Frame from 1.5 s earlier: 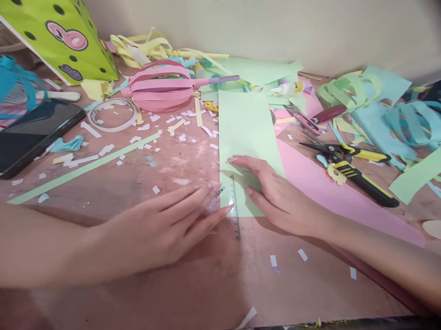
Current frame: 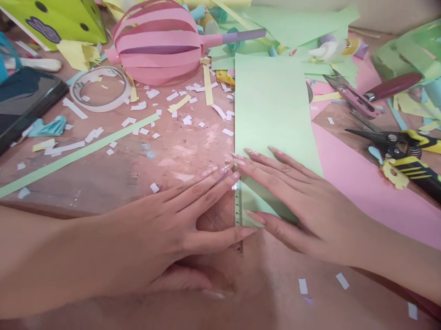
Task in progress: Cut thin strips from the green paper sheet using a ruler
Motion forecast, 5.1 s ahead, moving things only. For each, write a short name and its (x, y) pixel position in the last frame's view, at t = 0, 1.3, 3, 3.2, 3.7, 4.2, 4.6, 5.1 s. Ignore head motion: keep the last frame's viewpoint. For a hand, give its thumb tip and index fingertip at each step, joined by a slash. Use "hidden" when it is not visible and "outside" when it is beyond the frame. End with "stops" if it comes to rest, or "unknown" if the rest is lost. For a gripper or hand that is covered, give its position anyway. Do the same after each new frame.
left hand: (215, 278)/(253, 231) (221, 290)/(265, 241) (217, 284)/(261, 239) (218, 284)/(262, 239) (221, 286)/(262, 238) (225, 292)/(265, 237) (217, 285)/(261, 239) (216, 298)/(259, 239)
right hand: (253, 215)/(234, 162) (256, 210)/(232, 165) (324, 190)/(280, 171) (324, 195)/(285, 176) (353, 192)/(295, 186) (313, 220)/(277, 223) (312, 218)/(276, 222) (310, 218)/(278, 223)

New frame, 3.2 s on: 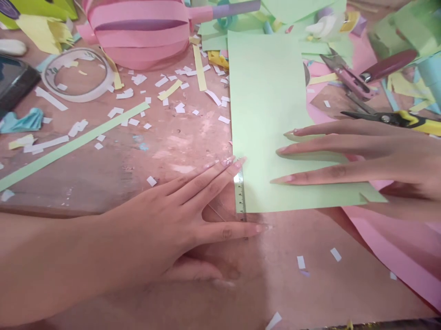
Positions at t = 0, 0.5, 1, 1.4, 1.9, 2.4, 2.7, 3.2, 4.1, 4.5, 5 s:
light green paper sheet: (273, 124) (276, 115) (273, 124) (272, 124) stops
left hand: (222, 267)/(262, 224) (225, 270)/(263, 223) (229, 274)/(266, 221) (222, 269)/(261, 223) (222, 280)/(260, 224) (225, 281)/(262, 224) (226, 277)/(260, 224) (224, 274)/(260, 221) (218, 277)/(259, 220) (221, 279)/(259, 221) (223, 274)/(259, 220)
right hand: (321, 177)/(284, 161) (350, 173)/(294, 171) (311, 202)/(276, 208) (309, 201)/(275, 207) (307, 201)/(277, 207) (311, 206)/(277, 209) (308, 203)/(277, 207) (312, 206)/(276, 208) (313, 205)/(277, 209) (307, 210)/(276, 208) (304, 205)/(276, 207)

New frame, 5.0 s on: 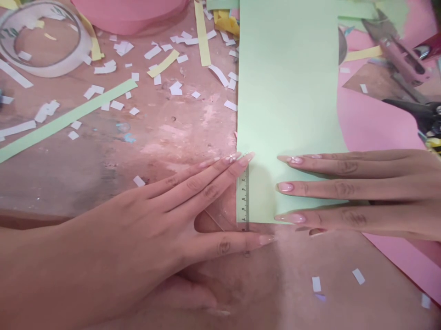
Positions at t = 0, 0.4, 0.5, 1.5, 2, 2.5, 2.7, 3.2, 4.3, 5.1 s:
light green paper sheet: (290, 112) (290, 111) (291, 112) (283, 99) (282, 99) (278, 91) (275, 91) (282, 90) (294, 135) (289, 134)
left hand: (222, 292)/(270, 234) (220, 284)/(267, 234) (219, 283)/(267, 234) (218, 285)/(269, 238) (219, 287)/(266, 239) (219, 288)/(264, 236) (219, 285)/(268, 234) (219, 289)/(264, 238) (222, 303)/(243, 228) (227, 303)/(253, 229)
right hand: (327, 218)/(289, 217) (333, 208)/(290, 209) (340, 208)/(295, 210) (330, 144)/(285, 147) (309, 131)/(282, 137) (287, 102)/(281, 129) (278, 99)/(280, 124) (305, 99)/(289, 112) (345, 198)/(276, 230) (334, 228)/(282, 234)

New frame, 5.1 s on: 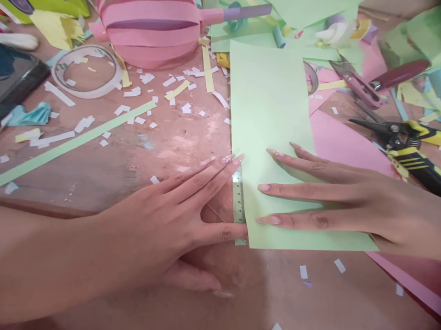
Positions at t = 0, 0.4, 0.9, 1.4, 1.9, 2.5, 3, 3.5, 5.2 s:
left hand: (227, 288)/(249, 224) (223, 287)/(247, 224) (223, 286)/(249, 223) (224, 285)/(249, 222) (223, 287)/(247, 224) (220, 284)/(246, 224) (221, 285)/(244, 223) (223, 286)/(242, 225) (226, 283)/(259, 221)
right hand: (315, 221)/(271, 224) (312, 226)/(270, 224) (314, 221)/(270, 225) (315, 220)/(271, 224) (322, 213)/(270, 224) (324, 213)/(271, 223) (319, 204)/(269, 216) (318, 204)/(267, 199) unknown

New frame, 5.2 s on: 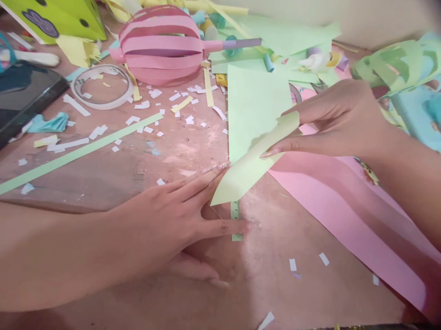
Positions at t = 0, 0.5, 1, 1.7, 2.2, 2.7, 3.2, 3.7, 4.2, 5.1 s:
clear plastic triangle ruler: (229, 210) (229, 202) (228, 201) (226, 211) (226, 205) (227, 198) (226, 193) stops
left hand: (224, 276)/(254, 219) (224, 275)/(253, 220) (221, 273)/(252, 223) (216, 305)/(243, 233) (218, 292)/(238, 225) (219, 277)/(250, 216) (216, 270)/(245, 210) (218, 268)/(247, 209) (219, 268)/(246, 210) (217, 267)/(244, 210)

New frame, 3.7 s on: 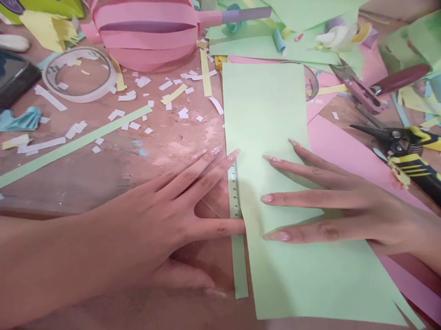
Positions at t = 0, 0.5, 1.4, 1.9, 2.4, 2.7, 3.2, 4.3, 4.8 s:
light green paper sheet: (283, 182) (282, 181) (283, 181) (282, 180) (286, 186) (290, 182) (287, 190) (234, 124) (231, 105)
right hand: (333, 239)/(275, 237) (334, 242)/(275, 234) (344, 247)/(275, 222) (331, 232)/(274, 221) (344, 203)/(306, 202) (319, 205)/(276, 189) (329, 174)/(305, 183) (262, 146)/(299, 142) (257, 127)/(327, 123)

